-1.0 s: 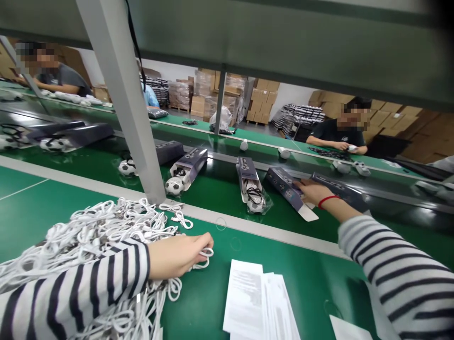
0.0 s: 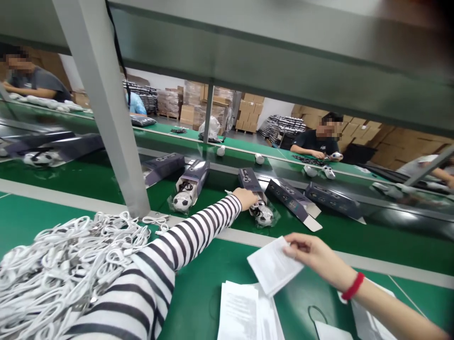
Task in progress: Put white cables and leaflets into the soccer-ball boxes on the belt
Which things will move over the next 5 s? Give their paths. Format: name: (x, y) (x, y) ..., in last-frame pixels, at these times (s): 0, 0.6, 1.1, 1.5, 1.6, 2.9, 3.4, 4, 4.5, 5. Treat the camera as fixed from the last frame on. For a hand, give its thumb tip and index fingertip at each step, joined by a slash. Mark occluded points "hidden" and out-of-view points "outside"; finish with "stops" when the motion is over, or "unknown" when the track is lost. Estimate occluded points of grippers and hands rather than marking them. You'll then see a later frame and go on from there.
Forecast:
dark soccer-ball box: (252, 187) (252, 187) (252, 187) (252, 187) (252, 187) (300, 200) (308, 203) (315, 205) (337, 213) (337, 213)
coiled white cable: (249, 204) (249, 201) (240, 239) (242, 230) (240, 228) hidden hidden hidden hidden hidden
coiled white cable: hidden hidden hidden hidden hidden hidden (226, 224) (238, 227) (228, 196) (235, 197)
white leaflet: (275, 265) (272, 211) (259, 253) (265, 247) (264, 245) hidden hidden hidden hidden hidden
left hand: (253, 202)/(254, 203) (257, 211)/(256, 204) (250, 259)/(237, 250) (258, 244)/(238, 240) (256, 241)/(237, 238) (250, 202)/(250, 199) (253, 203)/(256, 207) (236, 228)/(235, 220) (232, 194)/(228, 194) (231, 197)/(231, 192)
right hand: (283, 249)/(280, 248) (285, 205)/(281, 204) (281, 240)/(274, 243) (286, 235)/(272, 234) (284, 240)/(272, 235) (337, 239)/(315, 205) (350, 238)/(326, 216) (341, 231)/(335, 229) (234, 265)/(238, 238) (236, 257)/(239, 246)

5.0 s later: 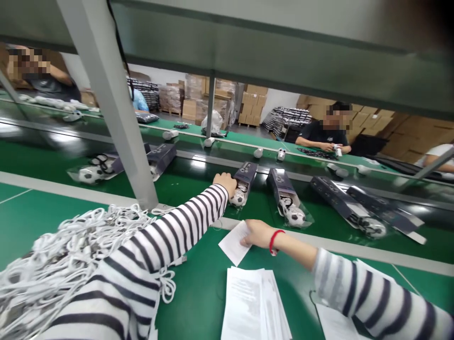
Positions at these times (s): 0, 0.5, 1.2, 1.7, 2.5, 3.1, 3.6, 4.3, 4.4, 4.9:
dark soccer-ball box: (283, 191) (291, 192) (299, 192) (347, 193) stops
dark soccer-ball box: (243, 179) (243, 179) (243, 179) (243, 179) (287, 190) (298, 187) (315, 190) (315, 190) (315, 190) (322, 193)
white leaflet: (236, 243) (296, 203) hidden hidden hidden hidden hidden hidden hidden hidden
white leaflet: (337, 324) (337, 324) (337, 324) (337, 324) (305, 293) (313, 297) (326, 245) (327, 198) (319, 199) (327, 198)
stack of white leaflets: (253, 305) (253, 305) (251, 294) (253, 315) (249, 306) stops
left hand: (233, 189)/(233, 185) (243, 275)/(246, 253) (243, 285)/(242, 272) (250, 263)/(242, 264) (283, 197)/(281, 198) (300, 202)/(292, 203) (313, 259)/(312, 252) (277, 235)/(286, 232) (277, 238)/(285, 239) (277, 238)/(284, 244)
right hand: (239, 246)/(242, 235) (304, 208)/(299, 205) (310, 204)/(303, 186) (345, 333)/(324, 289) (292, 290)/(289, 258) (307, 289)/(313, 284) (325, 237)/(326, 232) (341, 200)/(336, 197) (336, 205)/(326, 202) (332, 204)/(329, 199)

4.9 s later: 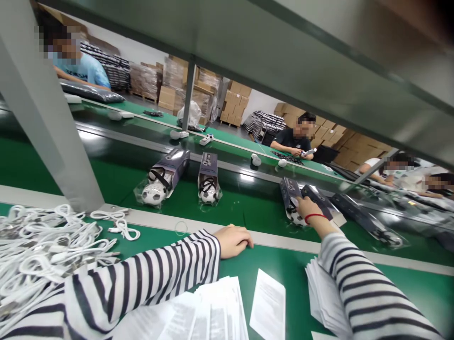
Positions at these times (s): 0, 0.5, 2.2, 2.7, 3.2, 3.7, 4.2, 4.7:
dark soccer-ball box: (291, 196) (296, 199) (372, 209) stops
coiled white cable: hidden hidden (110, 308) (140, 246) (139, 275) (296, 191) hidden hidden
white leaflet: (268, 306) (268, 306) (272, 294) (267, 288) (267, 288) (345, 242) (357, 231) (332, 226)
left hand: (247, 242)/(252, 249) (247, 243)/(253, 249) outside/(111, 290) (148, 254)/(135, 271) (136, 305)/(128, 277) (288, 202)/(284, 192) (289, 191)/(279, 189) unknown
right hand: (298, 207)/(296, 201) (306, 216)/(301, 196) (274, 275)/(271, 269) (272, 276)/(268, 266) (275, 282)/(268, 275) (357, 244)/(344, 238) (370, 235)/(360, 230) (344, 231)/(342, 236)

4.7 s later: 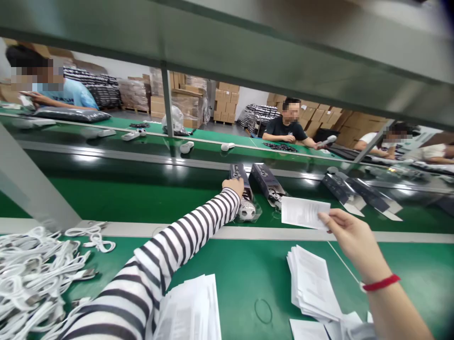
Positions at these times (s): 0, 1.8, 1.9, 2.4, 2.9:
dark soccer-ball box: (267, 182) (288, 183) (289, 184) (296, 177) (296, 177)
dark soccer-ball box: (241, 182) (267, 182) (268, 182) (274, 182) (279, 184)
right hand: (318, 216)/(319, 221) (304, 189)/(298, 183) (306, 192)/(300, 185) (298, 203)/(285, 182) (287, 194)/(278, 178)

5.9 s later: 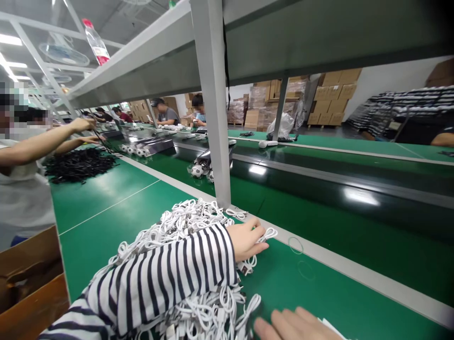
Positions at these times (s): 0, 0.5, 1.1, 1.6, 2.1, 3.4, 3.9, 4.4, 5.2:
dark soccer-ball box: hidden hidden hidden hidden (273, 157) (273, 157) (273, 157) (272, 161) (295, 162)
coiled white cable: (267, 234) (265, 219) (256, 219) (256, 220) (258, 223) hidden hidden hidden hidden
white leaflet: hidden (292, 275) (286, 242) (286, 246) (330, 250) (408, 201) (354, 194) (305, 195) (315, 194)
white leaflet: hidden hidden hidden hidden hidden (334, 191) (311, 183) hidden hidden
white leaflet: hidden (247, 282) (260, 249) (261, 253) (273, 247) (297, 243) stops
white leaflet: hidden hidden hidden hidden (280, 221) (277, 267) stops
left hand: (266, 246)/(262, 240) (267, 219)/(265, 234) (268, 224)/(253, 230) (267, 224)/(254, 230) (267, 230)/(261, 232) unknown

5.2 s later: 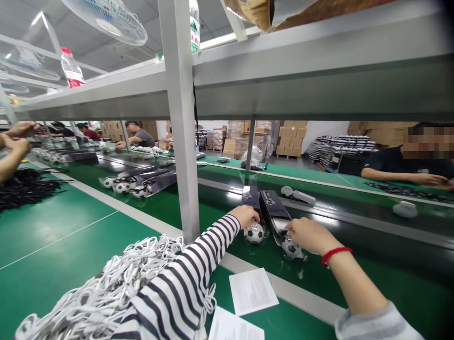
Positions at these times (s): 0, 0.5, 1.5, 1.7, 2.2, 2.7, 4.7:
dark soccer-ball box: (276, 212) (276, 212) (276, 212) (276, 212) (276, 212) (325, 234) (409, 268)
dark soccer-ball box: (251, 203) (260, 209) (269, 213) (275, 207) (286, 212) (292, 219) (340, 249)
white leaflet: (282, 226) (296, 228) hidden hidden hidden hidden hidden
white leaflet: hidden (323, 233) (282, 226) hidden hidden hidden hidden
left hand: (254, 218)/(259, 221) (256, 222)/(257, 223) (258, 215)/(267, 209) (273, 224)/(286, 213) (279, 234)/(292, 215) (294, 237)/(304, 221) (322, 213)/(334, 206)
right hand: (292, 230)/(288, 234) (334, 235)/(326, 233) (296, 261)/(277, 217) (302, 242)/(282, 210) (406, 295)/(347, 232) (425, 300)/(362, 242) (320, 337)/(300, 280)

